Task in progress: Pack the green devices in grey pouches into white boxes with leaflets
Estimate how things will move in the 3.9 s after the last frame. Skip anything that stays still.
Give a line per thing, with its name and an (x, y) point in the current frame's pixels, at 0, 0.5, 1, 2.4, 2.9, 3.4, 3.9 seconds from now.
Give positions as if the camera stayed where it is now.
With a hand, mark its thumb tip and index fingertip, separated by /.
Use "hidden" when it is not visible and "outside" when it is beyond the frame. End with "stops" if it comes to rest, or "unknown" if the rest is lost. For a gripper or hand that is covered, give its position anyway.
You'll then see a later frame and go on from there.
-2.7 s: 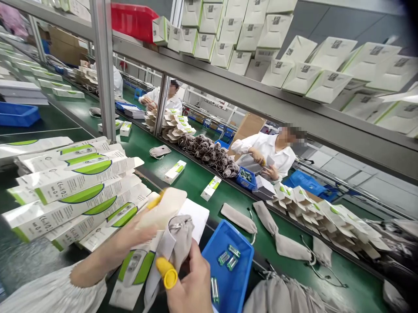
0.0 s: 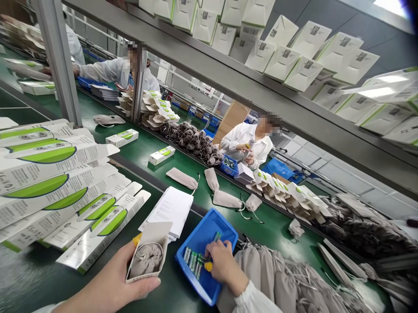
white and green box: (148, 258) (158, 250) hidden (171, 234) (240, 200) (230, 191) (230, 191)
grey drawstring pouch: (147, 260) (158, 252) hidden hidden hidden hidden hidden
grey drawstring pouch: (227, 200) (227, 200) (227, 200) (227, 200) (227, 200) (184, 168) (193, 171)
white paper leaflet: hidden hidden hidden hidden (173, 209) (172, 214) (172, 218)
green and silver battery pack: (206, 258) (170, 259) hidden hidden hidden hidden hidden
left hand: (158, 267)/(157, 238) (165, 266)/(160, 230) unknown
right hand: (207, 265)/(205, 256) (184, 255)/(184, 255) (170, 254)/(163, 255) (175, 256)/(176, 224) (242, 195)/(240, 197) (195, 174)/(197, 173) (188, 174)/(191, 173)

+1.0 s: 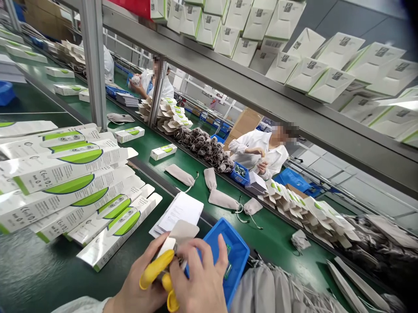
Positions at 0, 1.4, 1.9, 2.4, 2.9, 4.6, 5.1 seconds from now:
white and green box: hidden (185, 243) (253, 212) (243, 202) stops
grey drawstring pouch: (223, 201) (223, 201) (223, 201) (202, 173) (206, 174) hidden (210, 282)
white paper leaflet: hidden hidden (184, 215) (183, 220) (183, 225) (188, 247) (175, 249)
right hand: (183, 264)/(176, 264) (186, 266)/(190, 233) (256, 207)/(253, 209) (207, 180)/(209, 180) (199, 180)/(202, 179) unknown

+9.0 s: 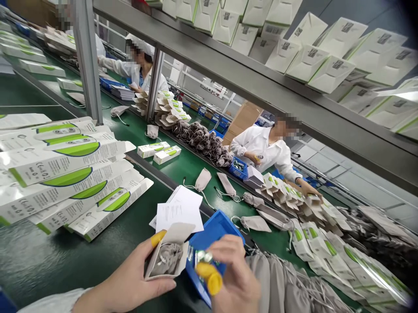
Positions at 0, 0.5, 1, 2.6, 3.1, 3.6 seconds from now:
white and green box: (168, 256) (163, 253) (157, 250) hidden (190, 176) (190, 176)
grey drawstring pouch: (256, 223) (256, 223) (256, 223) (256, 223) (213, 181) hidden
white paper leaflet: hidden hidden hidden (183, 212) (167, 198) (148, 202)
right hand: (202, 255)/(206, 256) (166, 257)/(169, 248) (161, 251)/(163, 228) unknown

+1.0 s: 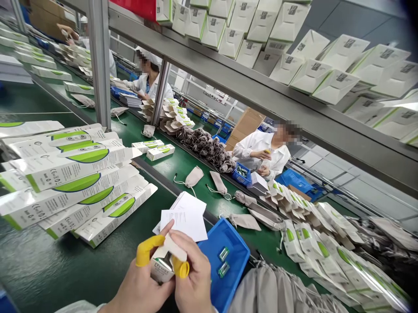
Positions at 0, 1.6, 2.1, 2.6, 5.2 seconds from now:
white and green box: (166, 259) hidden (198, 182) stops
grey drawstring pouch: (246, 222) (246, 222) (217, 190) hidden (156, 262)
white paper leaflet: hidden (188, 218) (172, 204) (154, 208) (160, 261)
left hand: (175, 263)/(168, 225) (182, 241)/(190, 224) (177, 201)/(181, 199) (130, 188)/(167, 186) (144, 241)/(158, 218)

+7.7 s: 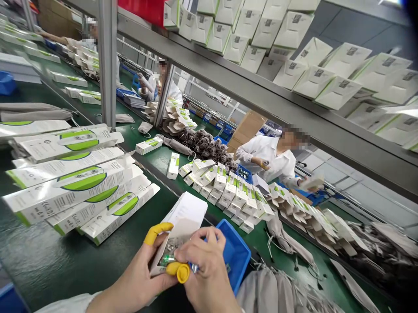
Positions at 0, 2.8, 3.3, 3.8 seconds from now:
white and green box: (170, 250) (278, 227) stops
white paper leaflet: hidden (187, 214) (161, 207) (184, 224)
left hand: (178, 266)/(171, 228) (206, 213)/(198, 213) (157, 191)/(160, 200) (187, 211)/(176, 202)
right hand: (181, 258)/(175, 267) (260, 212)/(260, 208) (231, 212)/(227, 214) (232, 190)/(235, 184)

